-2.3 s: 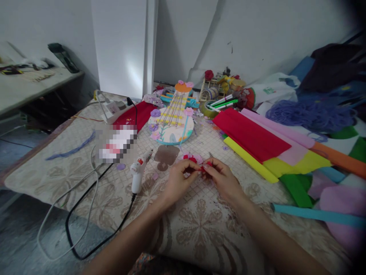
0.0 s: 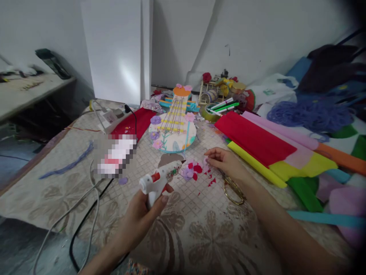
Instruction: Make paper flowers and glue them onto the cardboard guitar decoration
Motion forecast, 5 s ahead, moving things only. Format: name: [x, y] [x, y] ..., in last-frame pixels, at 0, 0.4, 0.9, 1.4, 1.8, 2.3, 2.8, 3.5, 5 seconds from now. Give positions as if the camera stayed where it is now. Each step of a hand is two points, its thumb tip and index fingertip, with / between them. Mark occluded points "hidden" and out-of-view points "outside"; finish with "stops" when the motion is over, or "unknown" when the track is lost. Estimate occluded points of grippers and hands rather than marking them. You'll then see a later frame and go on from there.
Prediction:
white hot glue gun: [159, 180] [175, 185] [195, 207] [191, 212] stops
pink paper flower in progress: hidden hidden hidden [191, 158] [191, 155] [185, 165] [183, 162] [182, 164] [182, 168]
left hand: [167, 196]/[170, 189] [179, 201]/[183, 190] [190, 226]/[189, 201] [190, 162]/[189, 156] [188, 157]/[188, 155] [184, 167]/[185, 166] [180, 165]/[182, 167] [181, 165]/[183, 162] [183, 170]/[181, 164]
right hand: [206, 160]/[207, 157] [205, 162]/[206, 164] [205, 163]/[205, 163] [194, 158]/[194, 159] [196, 155]/[195, 159] [196, 165]/[193, 164] [209, 158]/[211, 162] [201, 161]/[200, 162] [201, 231]/[200, 227]

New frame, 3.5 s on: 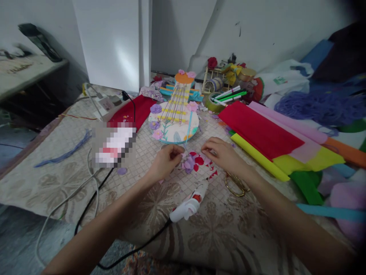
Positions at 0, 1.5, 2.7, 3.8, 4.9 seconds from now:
white hot glue gun: [192, 203] [192, 203] [234, 200] [238, 179] [215, 177]
pink paper flower in progress: [184, 155] [183, 159] [180, 169] [191, 149] [184, 150]
left hand: [182, 156]/[184, 154] [184, 161]/[182, 156] [176, 171]/[179, 170] [191, 150]/[190, 149] [184, 152]/[185, 144]
right hand: [203, 152]/[202, 154] [202, 222]/[200, 218] [221, 212]/[215, 198] [226, 191]/[220, 185] [208, 185]/[206, 186]

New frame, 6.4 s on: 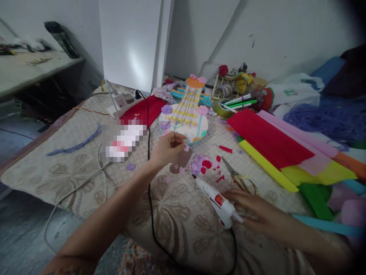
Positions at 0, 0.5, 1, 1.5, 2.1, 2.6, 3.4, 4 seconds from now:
white hot glue gun: [218, 202] [218, 202] [218, 202] [218, 202] [218, 202] [218, 202] [218, 202] [186, 219]
pink paper flower in progress: [186, 147] [181, 145] [179, 144] [182, 147] [183, 147] [183, 147] [184, 145] [186, 148]
pink paper petal: [182, 170] [181, 170] [186, 157] [184, 148] hidden hidden hidden hidden
left hand: [186, 147]/[186, 140] [181, 145]/[180, 137] [179, 145]/[178, 137] [181, 146]/[181, 138] [184, 147]/[182, 139] [183, 148]/[181, 138] [182, 146]/[181, 140] [186, 149]/[184, 141]
right hand: [233, 215]/[220, 198] [184, 167]/[182, 169] [188, 157]/[186, 155] [186, 147]/[186, 147] [187, 147]/[186, 147] [184, 147]/[185, 141] [240, 165]/[225, 167] [199, 239]/[203, 201]

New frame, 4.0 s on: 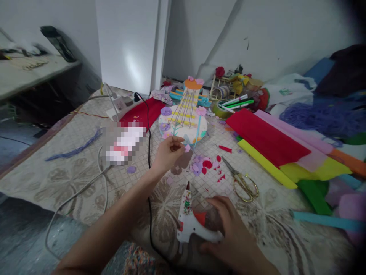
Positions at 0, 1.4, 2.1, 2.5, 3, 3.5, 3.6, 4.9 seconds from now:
white hot glue gun: [189, 219] [219, 175] [212, 198] stops
pink paper flower in progress: [187, 148] [190, 150] [190, 149] [193, 151] stops
left hand: [186, 150]/[184, 142] [191, 151]/[188, 145] [190, 151]/[188, 144] [193, 154]/[191, 145] [193, 154]/[189, 155] stops
right hand: [203, 239]/[205, 201] [209, 183]/[209, 181] [215, 219]/[208, 196] [210, 156]/[204, 155] [196, 152]/[195, 154] [215, 157]/[210, 155] [215, 159]/[207, 156] [219, 157]/[218, 156]

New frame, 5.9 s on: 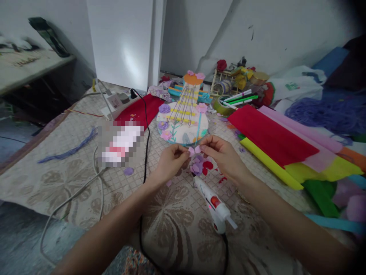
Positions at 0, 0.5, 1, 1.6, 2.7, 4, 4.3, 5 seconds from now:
white hot glue gun: [214, 204] [214, 204] [214, 204] [214, 204] [213, 204] [222, 187] [222, 187] [209, 214]
right hand: [200, 148]/[201, 147] [197, 149]/[197, 148] [198, 151]/[197, 149] [195, 154]/[195, 154] [225, 230]/[217, 202] [213, 194]/[213, 199] [213, 195]/[213, 201] [214, 239]/[204, 212]

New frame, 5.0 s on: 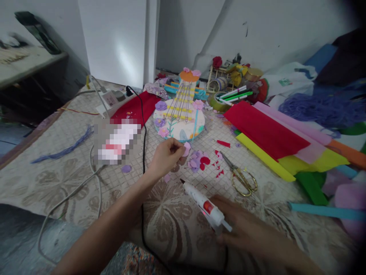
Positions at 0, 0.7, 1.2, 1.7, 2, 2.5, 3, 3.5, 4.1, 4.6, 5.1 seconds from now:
pink paper flower in progress: [186, 149] [187, 150] [187, 150] [187, 149] [191, 151] [192, 152] [192, 149] [191, 149] [191, 149] [191, 154] [191, 155]
pink paper petal: hidden [194, 157] [199, 149] [203, 150] [199, 151] [197, 151] hidden hidden hidden hidden hidden
left hand: [185, 149]/[183, 151] [186, 150]/[183, 152] [186, 150]/[183, 152] [186, 150]/[183, 151] [192, 150]/[188, 153] [193, 151]/[188, 154] [191, 149]/[187, 151] [191, 148]/[188, 150] [193, 153]/[189, 150] [191, 150]/[188, 151] [191, 153]/[188, 155]
right hand: [212, 231]/[202, 205] [197, 163]/[196, 166] [199, 153]/[201, 154] [202, 154]/[203, 154] [199, 155]/[198, 156] [202, 155]/[199, 149] [196, 147]/[197, 148] [198, 146]/[198, 150] [196, 148]/[197, 147] [195, 152]/[192, 144] [193, 153]/[192, 147]

